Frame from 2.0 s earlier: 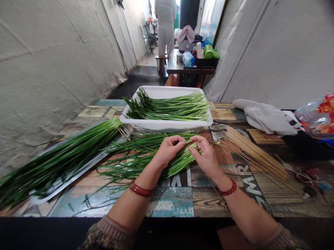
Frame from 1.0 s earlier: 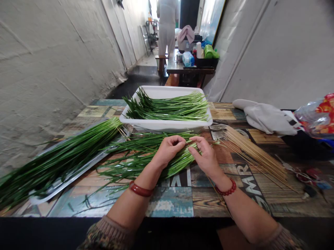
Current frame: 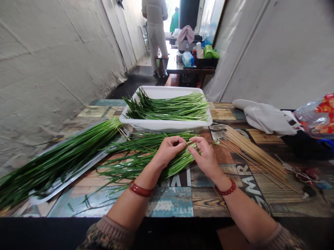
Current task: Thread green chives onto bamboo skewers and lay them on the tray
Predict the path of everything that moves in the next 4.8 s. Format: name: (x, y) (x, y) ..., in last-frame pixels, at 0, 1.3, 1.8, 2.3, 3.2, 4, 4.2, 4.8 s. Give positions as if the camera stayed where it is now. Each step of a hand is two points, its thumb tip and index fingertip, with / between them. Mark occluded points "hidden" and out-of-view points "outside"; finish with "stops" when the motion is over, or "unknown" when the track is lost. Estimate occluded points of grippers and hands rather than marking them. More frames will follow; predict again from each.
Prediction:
bunch of green chives: (175, 165) (172, 162) (163, 159) (161, 168) (163, 169) (163, 169) (165, 169) (167, 168)
thin bamboo skewer: (210, 180) (206, 169) (201, 159) (200, 160) (200, 158) (199, 159) (200, 163) (205, 172)
left hand: (188, 144)/(186, 148) (187, 145)/(184, 144) (184, 138)/(180, 130) (192, 147)/(188, 146) (190, 140)/(185, 145) (195, 153)/(187, 148) (197, 156)/(186, 152) (181, 158)/(173, 156)
right hand: (190, 148)/(190, 141) (201, 139)/(192, 142) (193, 147)/(191, 153) (195, 148)/(192, 154) (194, 151)/(193, 157) (193, 150)/(192, 154) (192, 149)/(190, 145) (195, 146)/(194, 146)

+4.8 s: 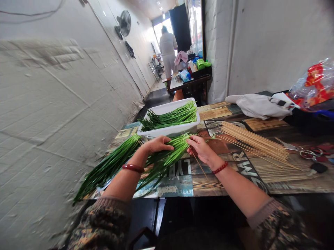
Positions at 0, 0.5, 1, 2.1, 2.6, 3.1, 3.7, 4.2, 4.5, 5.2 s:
bunch of green chives: (167, 158) (168, 162) (171, 164) (174, 158) (177, 156) (178, 155) (178, 156) (178, 158) (177, 158) (176, 156)
thin bamboo skewer: (196, 159) (200, 173) (203, 178) (202, 169) (202, 164) (200, 161) (201, 161) (202, 162) (201, 162) (203, 164)
left hand: (175, 150)/(173, 151) (176, 155)/(174, 155) (173, 140)/(174, 141) (175, 142)/(177, 138) (182, 137)/(185, 138) (183, 136)/(186, 137) (183, 137)/(186, 138) (184, 139)/(187, 140) (183, 139)/(186, 139) (175, 135)/(178, 134)
right hand: (185, 140)/(186, 142) (186, 139)/(185, 144) (185, 148)/(187, 150) (187, 141)/(188, 144) (187, 138)/(186, 139) (188, 138)/(185, 138) (189, 138)/(185, 138) (189, 138)/(188, 138) (188, 138)/(187, 133) (190, 136)/(188, 138)

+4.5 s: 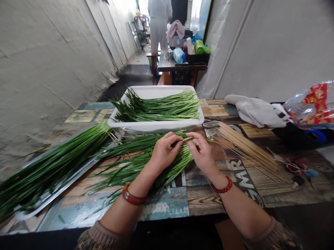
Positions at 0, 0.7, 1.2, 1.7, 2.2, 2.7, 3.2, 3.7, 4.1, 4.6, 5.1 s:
bunch of green chives: (172, 168) (169, 165) (169, 166) (170, 165) (172, 165) (171, 167) (171, 168) (171, 171) (169, 167) (163, 172) (166, 174)
thin bamboo skewer: (207, 177) (208, 180) (210, 183) (209, 183) (207, 179) (205, 178) (206, 178) (207, 181) (209, 182) stops
left hand: (181, 142)/(184, 142) (170, 135)/(174, 133) (171, 139)/(172, 140) (179, 138)/(180, 138) (181, 139)/(183, 140) (181, 141)/(184, 141) (181, 141)/(184, 143) (182, 145)/(186, 145) (176, 147)/(176, 149) (163, 137)/(164, 138) (180, 141)/(182, 139)
right hand: (189, 143)/(187, 135) (192, 140)/(188, 141) (191, 140)/(187, 142) (190, 141)/(185, 140) (189, 142)/(185, 140) (189, 142)/(185, 141) (189, 144)/(187, 135) (194, 140)/(189, 141) (189, 142)/(187, 143) (187, 146)/(186, 150) (187, 149)/(186, 154)

